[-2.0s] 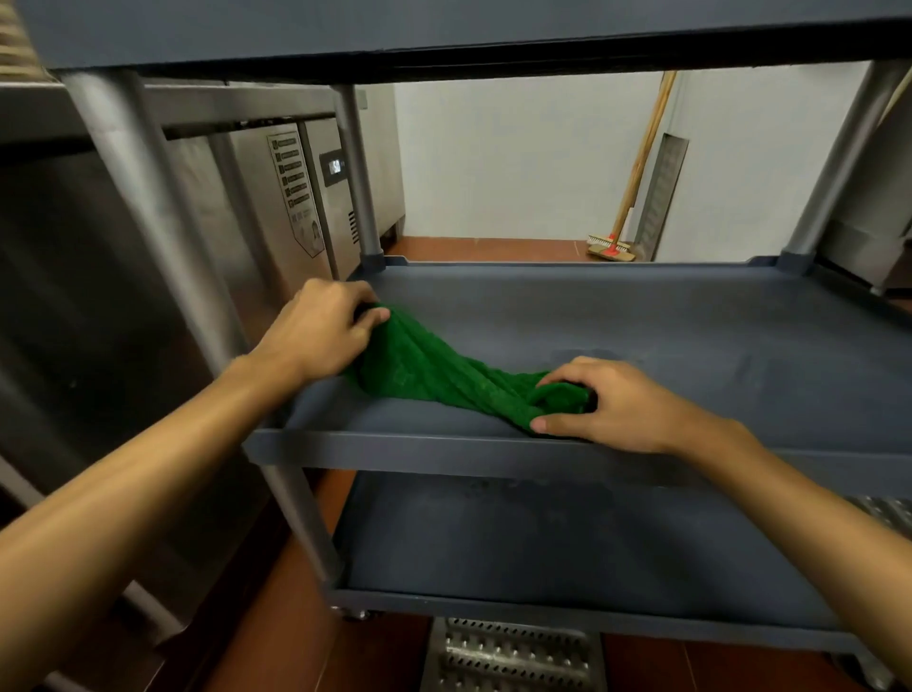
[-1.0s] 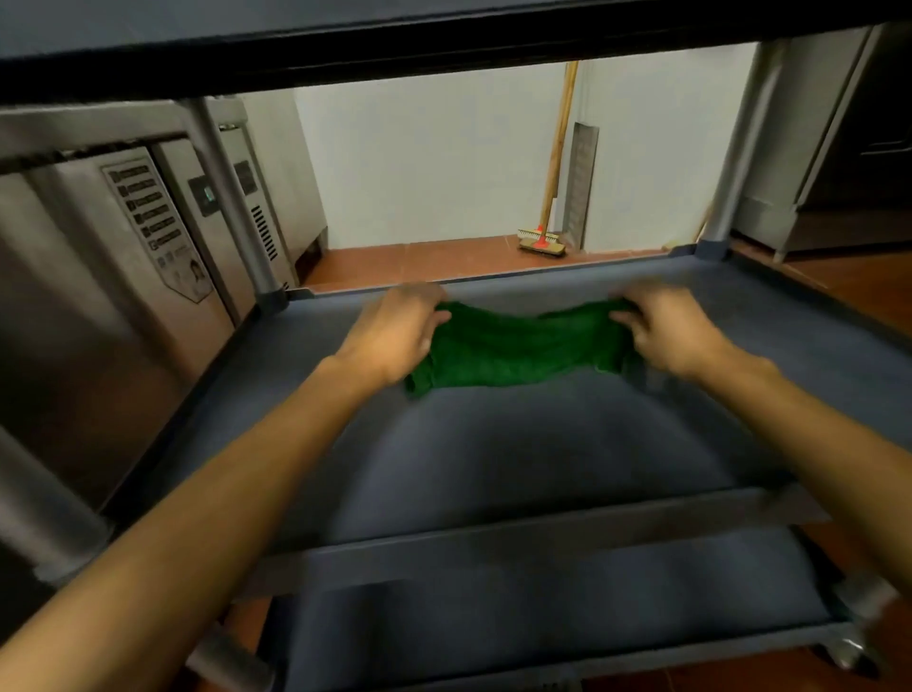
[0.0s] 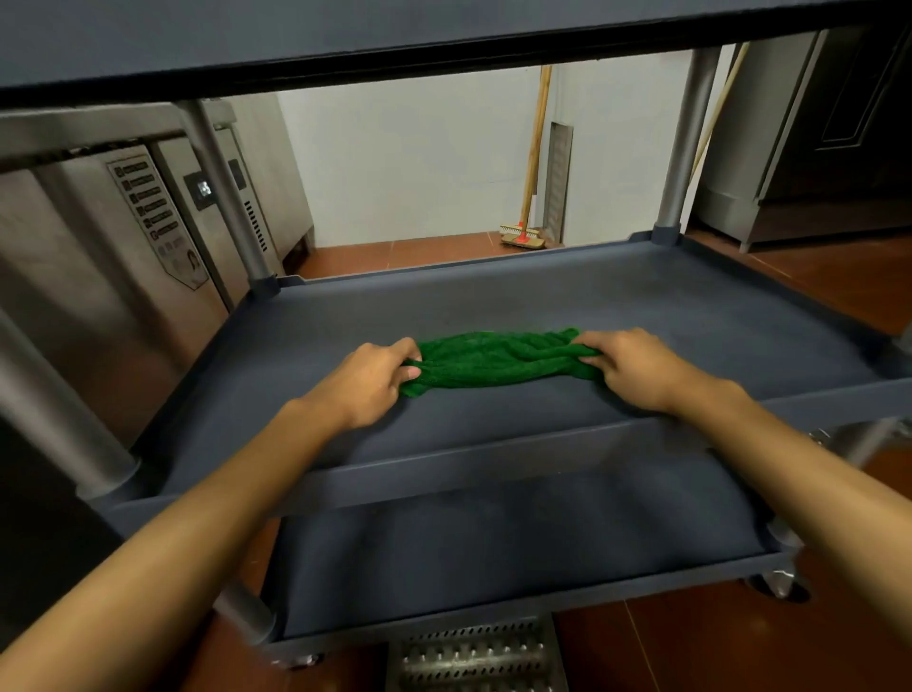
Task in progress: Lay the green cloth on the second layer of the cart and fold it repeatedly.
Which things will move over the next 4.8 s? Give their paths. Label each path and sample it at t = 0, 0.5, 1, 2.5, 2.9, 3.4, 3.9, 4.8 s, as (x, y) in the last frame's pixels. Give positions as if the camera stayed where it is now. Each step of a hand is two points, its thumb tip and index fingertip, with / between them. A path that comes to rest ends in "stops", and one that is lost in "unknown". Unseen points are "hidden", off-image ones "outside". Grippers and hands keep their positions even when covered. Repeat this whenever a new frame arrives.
green cloth: (499, 358) (499, 384) (494, 411) (283, 455) (290, 457) (328, 421) (471, 367) (644, 248)
left hand: (412, 366)/(412, 361) (403, 392)/(405, 386) (390, 408)/(390, 412) (165, 453)/(164, 465) (184, 466)/(179, 463) (242, 422)/(239, 413) (391, 341)/(378, 340) (582, 244)/(573, 239)
right hand: (588, 355)/(573, 342) (603, 383)/(580, 367) (614, 393)/(589, 396) (408, 427)/(387, 424) (374, 456)/(371, 433) (416, 380)/(413, 377) (554, 312)/(548, 312) (715, 246)/(699, 236)

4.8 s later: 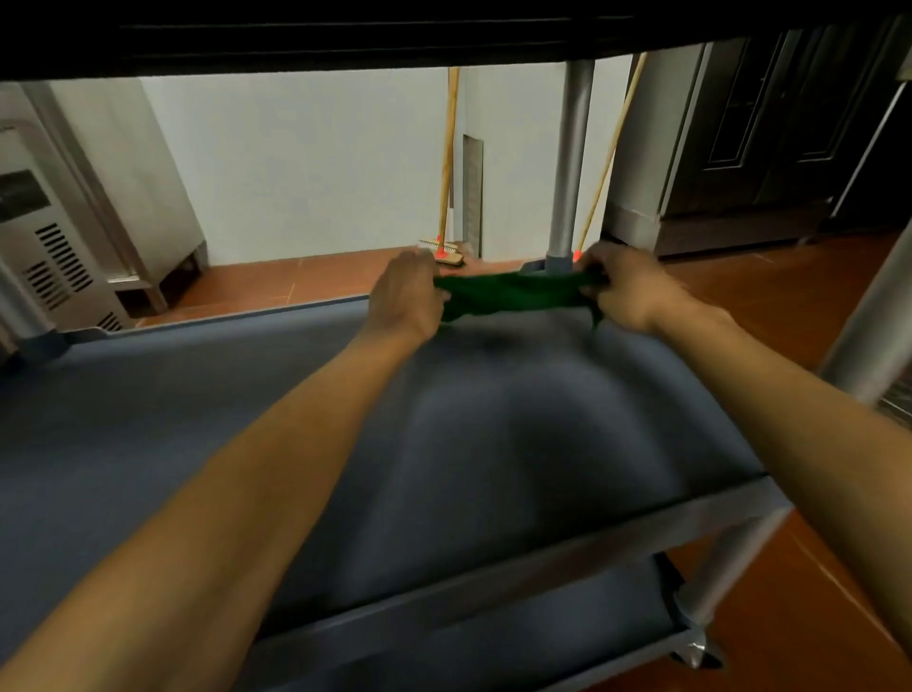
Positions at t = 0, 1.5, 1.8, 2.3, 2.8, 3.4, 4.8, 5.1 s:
green cloth: (516, 293) (501, 430) (484, 466) (412, 522) (333, 576) (196, 634) (105, 496) (195, 367)
left hand: (443, 289)/(434, 282) (407, 446)/(397, 428) (385, 482)/(368, 466) (297, 555)/(283, 533) (203, 597)/(191, 581) (17, 666)/(46, 643) outside (47, 331)/(40, 314)
right hand: (594, 290)/(576, 278) (639, 458)/(594, 427) (643, 486)/(586, 449) (553, 511)/(524, 477) (488, 543)/(492, 551) (371, 566)/(390, 594) (227, 377)/(245, 371) (309, 291)/(299, 278)

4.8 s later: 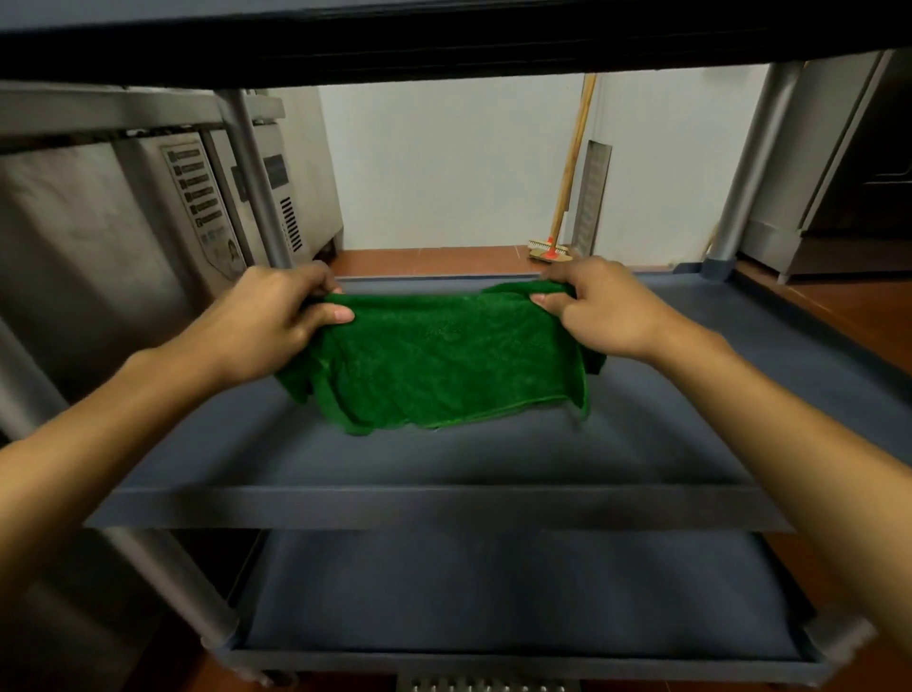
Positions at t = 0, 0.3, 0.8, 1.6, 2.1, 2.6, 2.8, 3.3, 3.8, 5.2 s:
green cloth: (449, 357) (472, 292) (482, 335) (491, 346) (497, 364) (504, 390) (509, 402) (523, 443) (573, 458) (749, 447)
left hand: (350, 312)/(337, 301) (392, 253)/(383, 243) (432, 341)/(442, 320) (459, 346)/(464, 323) (459, 365)/(464, 337) (458, 391)/(466, 360) (460, 400)/(466, 369) (473, 465)/(478, 409) (515, 461)/(514, 437) (730, 461)/(720, 429)
right hand: (534, 288)/(530, 291) (564, 243)/(549, 234) (545, 323)/(527, 302) (520, 353)/(511, 324) (536, 372)/(520, 340) (549, 398)/(530, 365) (556, 410)/(534, 378) (585, 448)/(556, 420) (645, 462)/(619, 447) (868, 458)/(812, 432)

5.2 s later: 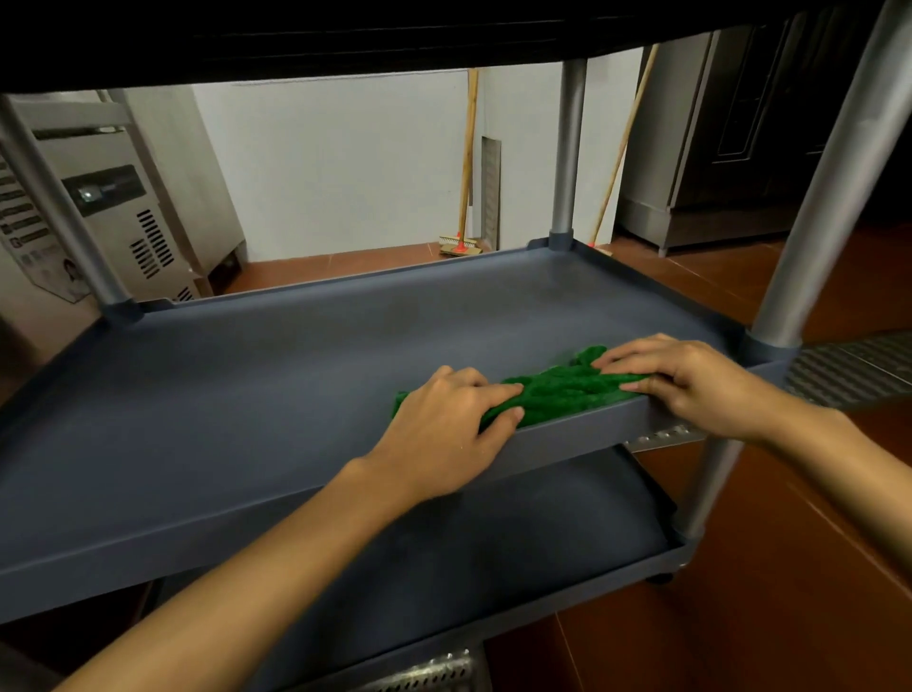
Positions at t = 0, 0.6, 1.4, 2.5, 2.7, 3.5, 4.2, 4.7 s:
green cloth: (544, 392) (625, 372) (597, 384) (386, 439) (330, 454) (89, 509) (18, 525) (112, 501)
left hand: (516, 406)/(519, 381) (609, 381)/(603, 358) (557, 402)/(562, 367) (326, 469)/(354, 415) (267, 484)/(303, 429) outside/(60, 499) outside (19, 531)/(77, 494)
right hand: (638, 387)/(594, 372) (709, 364)/(677, 344) (668, 379)/(639, 355) (461, 448)/(435, 419) (409, 464)/(385, 431) (160, 537)/(142, 491) (64, 549)/(57, 514) (202, 502)/(160, 489)

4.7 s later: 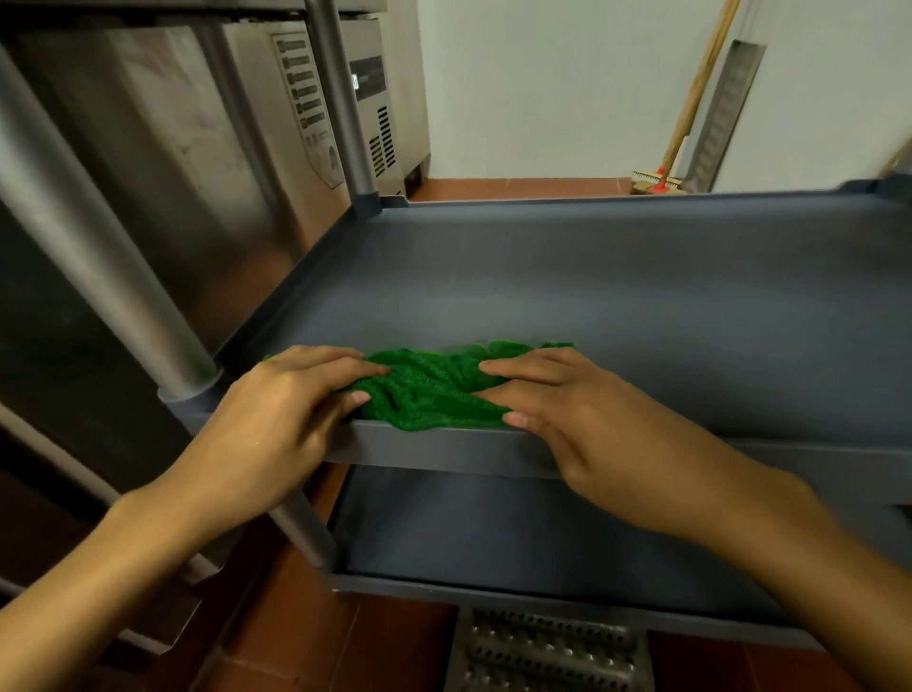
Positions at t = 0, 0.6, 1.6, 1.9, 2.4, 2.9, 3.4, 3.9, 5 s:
green cloth: (430, 385) (591, 387) (791, 359) (781, 336) (666, 325) (632, 373) (555, 381) (454, 381) (349, 296)
left hand: (367, 391)/(390, 368) (546, 384)/(555, 363) (755, 292)/(798, 272) (729, 249)/(775, 249) (611, 241)/(625, 256) (600, 347)/(581, 309) (517, 403)/(506, 338) (396, 335)/(397, 299) (283, 285)/(333, 276)
right hand: (514, 412)/(469, 386) (695, 423)/(639, 396) (797, 477)/(894, 294) (797, 422)/(911, 239) (804, 285)/(802, 210) (729, 413)/(693, 315) (615, 414)/(577, 347) (497, 414)/(455, 353) (334, 329)/(334, 307)

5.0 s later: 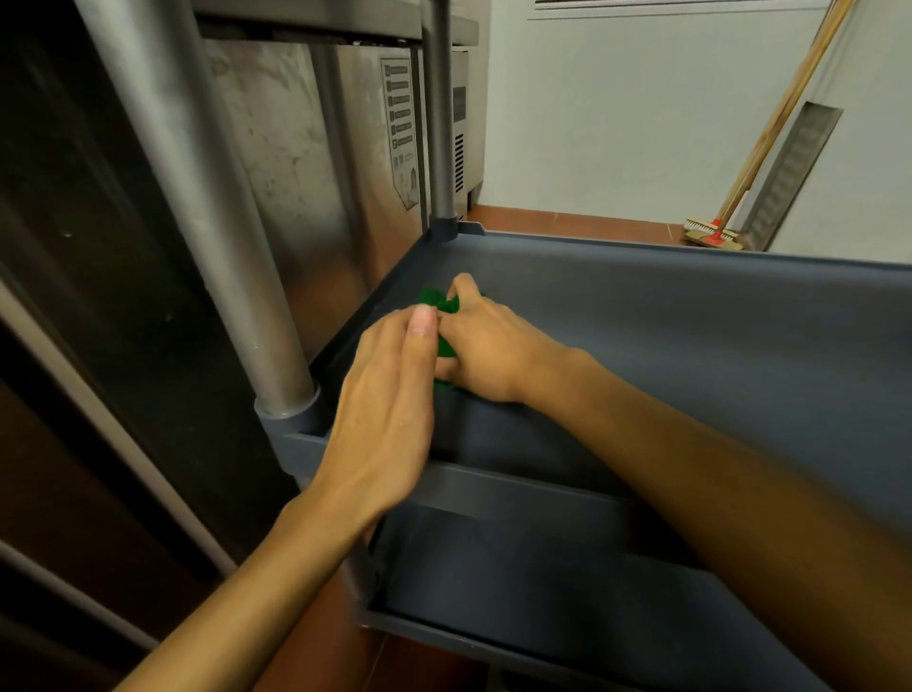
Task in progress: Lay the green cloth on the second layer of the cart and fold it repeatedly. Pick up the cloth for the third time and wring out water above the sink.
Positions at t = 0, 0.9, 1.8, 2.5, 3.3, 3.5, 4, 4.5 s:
green cloth: (445, 325) (403, 302) (429, 406) (511, 431) (849, 488) (831, 482) (900, 479) outside
left hand: (422, 319)/(453, 309) (412, 337)/(417, 332) (358, 324)/(402, 330) (405, 331)/(431, 347) (419, 337)/(417, 367) (442, 343)/(437, 353) outside/(818, 385) unknown
right hand: (426, 358)/(426, 335) (388, 317)/(405, 297) (424, 436)/(392, 386) (569, 464)/(510, 406) outside/(892, 490) outside/(910, 474) outside/(909, 429) unknown

